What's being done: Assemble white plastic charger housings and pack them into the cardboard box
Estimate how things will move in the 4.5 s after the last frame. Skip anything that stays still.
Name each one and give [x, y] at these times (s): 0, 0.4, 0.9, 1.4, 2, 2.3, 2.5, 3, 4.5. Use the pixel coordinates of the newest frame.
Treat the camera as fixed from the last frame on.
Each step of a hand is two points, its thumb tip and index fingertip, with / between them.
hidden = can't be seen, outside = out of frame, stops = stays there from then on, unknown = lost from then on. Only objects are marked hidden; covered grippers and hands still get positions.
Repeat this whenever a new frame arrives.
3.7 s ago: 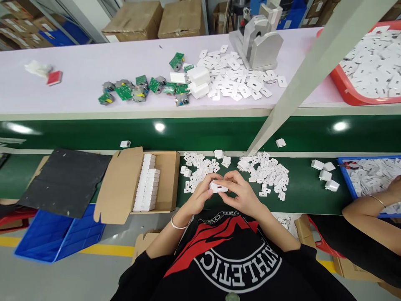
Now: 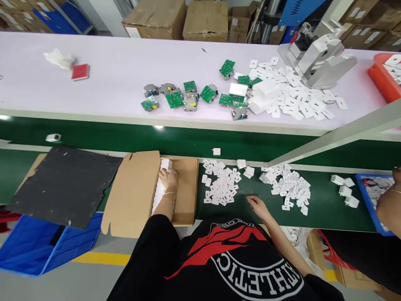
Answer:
white charger housing: [217, 151] [217, 151] [217, 151] [250, 146] [308, 186] [350, 224] [366, 240] [375, 254] [363, 257]
white slotted charger cover: hidden hidden [271, 196] [270, 197] [282, 194] [296, 192] [294, 209] [278, 213] [274, 212]
left hand: [177, 173]/[176, 172] [177, 172]/[175, 170] [231, 159]/[235, 152] [240, 153]/[239, 148] [264, 190]/[265, 178] [277, 207]/[282, 195] [281, 216]/[286, 202] [280, 216]/[285, 205] [272, 211]/[278, 203]
right hand: [248, 198]/[246, 199] [265, 199]/[271, 194] [269, 205]/[270, 196] [271, 200]/[271, 195] [281, 194]/[281, 192] [295, 194]/[293, 188] [293, 212]/[291, 202] [287, 211]/[277, 198] [278, 208]/[270, 200]

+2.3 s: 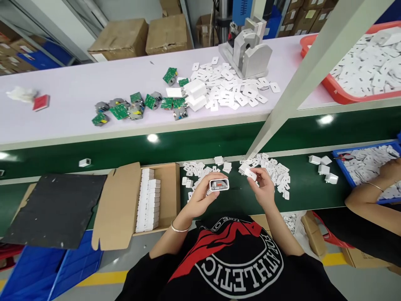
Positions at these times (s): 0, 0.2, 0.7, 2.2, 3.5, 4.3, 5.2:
white charger housing: [219, 185] [221, 197] [208, 207] [211, 215] [130, 227] [141, 170] hidden
white slotted charger cover: [251, 174] [233, 189] [218, 195] [220, 195] [191, 204] hidden hidden
white charger housing: [85, 162] [85, 162] [85, 162] [85, 162] [85, 162] [85, 162] [185, 146]
left hand: [218, 190]/[224, 178] [215, 197]/[226, 184] [215, 197]/[224, 187] [212, 194]/[225, 187] [182, 201]/[195, 192] [158, 171]/[156, 169] [191, 155]/[187, 149]
right hand: [249, 177]/[249, 171] [232, 192]/[230, 183] [224, 191]/[221, 182] [221, 191]/[220, 186] [190, 199]/[190, 193] [213, 197]/[215, 195] [250, 188]/[257, 185]

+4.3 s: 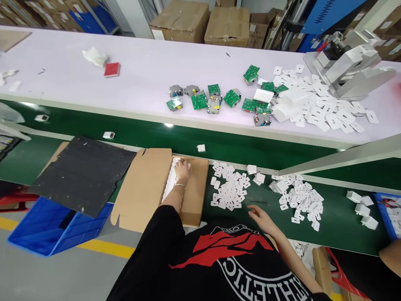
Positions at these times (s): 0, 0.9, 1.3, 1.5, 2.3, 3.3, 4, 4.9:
white charger housing: [201, 148] [222, 154] [227, 156] [230, 159] [330, 241] [370, 255] [363, 252] [329, 248]
white slotted charger cover: hidden [282, 210] [281, 217] [282, 218] [327, 240] [353, 252] [346, 249] [320, 245]
left hand: [191, 167]/[189, 164] [224, 159]/[221, 151] [231, 157]/[226, 152] [233, 158]/[231, 156] [315, 230]/[309, 224] [368, 259]/[355, 240] [353, 255]/[345, 238] [326, 249]/[322, 234]
right hand: [249, 212]/[247, 209] [277, 209]/[284, 208] [279, 217]/[282, 214] [281, 220]/[282, 216] [326, 243]/[331, 234] [360, 243]/[340, 234] [365, 250]/[341, 231] [322, 242]/[312, 231]

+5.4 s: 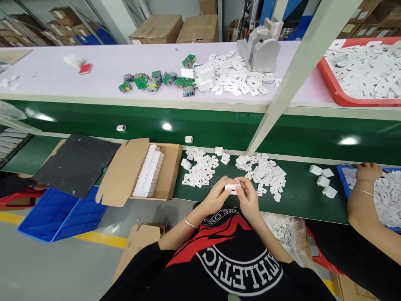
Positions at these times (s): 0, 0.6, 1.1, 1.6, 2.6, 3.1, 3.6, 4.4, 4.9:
white charger housing: [232, 188] [203, 180] [187, 173] [186, 172] [186, 166] [184, 166] [159, 148] [159, 152] [157, 154]
white slotted charger cover: [232, 191] [203, 183] [187, 177] [185, 175] [186, 168] [182, 171] hidden hidden hidden
left hand: [230, 187]/[239, 184] [197, 176]/[210, 177] [181, 174]/[194, 169] [178, 168]/[192, 168] [179, 162]/[192, 164] [177, 159]/[190, 162] [162, 147]/[162, 146] [161, 152]/[159, 150] [161, 154]/[158, 150]
right hand: [236, 185]/[234, 181] [203, 175]/[206, 175] [187, 172]/[191, 169] [186, 170]/[191, 167] [187, 162]/[190, 162] [183, 165]/[186, 161] [199, 171]/[203, 171] [223, 186]/[223, 187] [240, 190]/[243, 189]

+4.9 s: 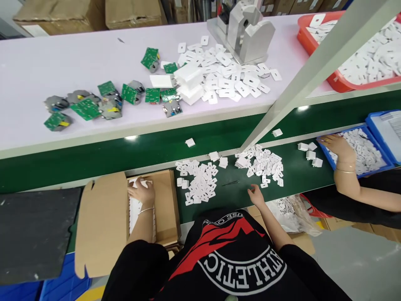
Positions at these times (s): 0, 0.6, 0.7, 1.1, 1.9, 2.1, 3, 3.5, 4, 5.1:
white charger housing: [214, 156] [217, 156] [217, 157] [217, 157] [228, 191] [234, 196] [236, 207] [236, 202] [233, 203] [232, 203]
white slotted charger cover: hidden [248, 182] [248, 184] [247, 182] [254, 175] [244, 193] [234, 208] [235, 204] [232, 204] [231, 202]
left hand: [148, 182]/[142, 178] [216, 162]/[217, 152] [217, 161]/[218, 154] [219, 162]/[215, 152] [229, 194]/[230, 184] [236, 200]/[237, 188] [230, 208]/[238, 198] [230, 204]/[237, 190] [231, 203]/[235, 194] [228, 204]/[234, 192]
right hand: [248, 188]/[249, 185] [248, 192]/[246, 184] [248, 191]/[247, 185] [247, 184]/[247, 182] [258, 178]/[253, 176] [248, 192]/[244, 189] [236, 202]/[232, 194] [238, 200]/[232, 191] [235, 201]/[229, 192] [237, 195]/[228, 192]

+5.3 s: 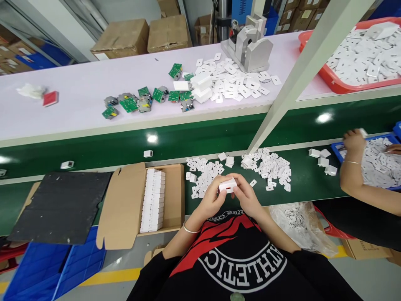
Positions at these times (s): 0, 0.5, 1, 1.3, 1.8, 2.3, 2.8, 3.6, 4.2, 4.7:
white charger housing: [227, 185] [227, 192] [214, 187] [202, 184] [169, 172] [162, 167] [157, 168] hidden hidden hidden
white slotted charger cover: [229, 189] [229, 201] [216, 193] [203, 191] hidden hidden hidden hidden hidden hidden
white charger housing: [148, 154] [148, 154] [148, 154] [148, 154] [148, 154] [148, 154] [148, 154] [148, 154] [237, 122] [246, 120]
left hand: [226, 190]/[232, 180] [226, 205]/[237, 190] [211, 191]/[222, 185] [191, 179]/[199, 169] [173, 173]/[165, 166] [166, 167]/[155, 165] [160, 167]/[145, 166] [183, 159]/[179, 154] [234, 143]/[230, 142] [229, 162]/[228, 156]
right hand: [232, 185]/[226, 178] [231, 200]/[225, 183] [216, 188]/[214, 182] [204, 188]/[202, 177] [206, 172]/[207, 168] [211, 174]/[215, 173] [209, 176]/[213, 175] [245, 190]/[247, 188] [253, 195]/[255, 193] [255, 185]/[255, 184]

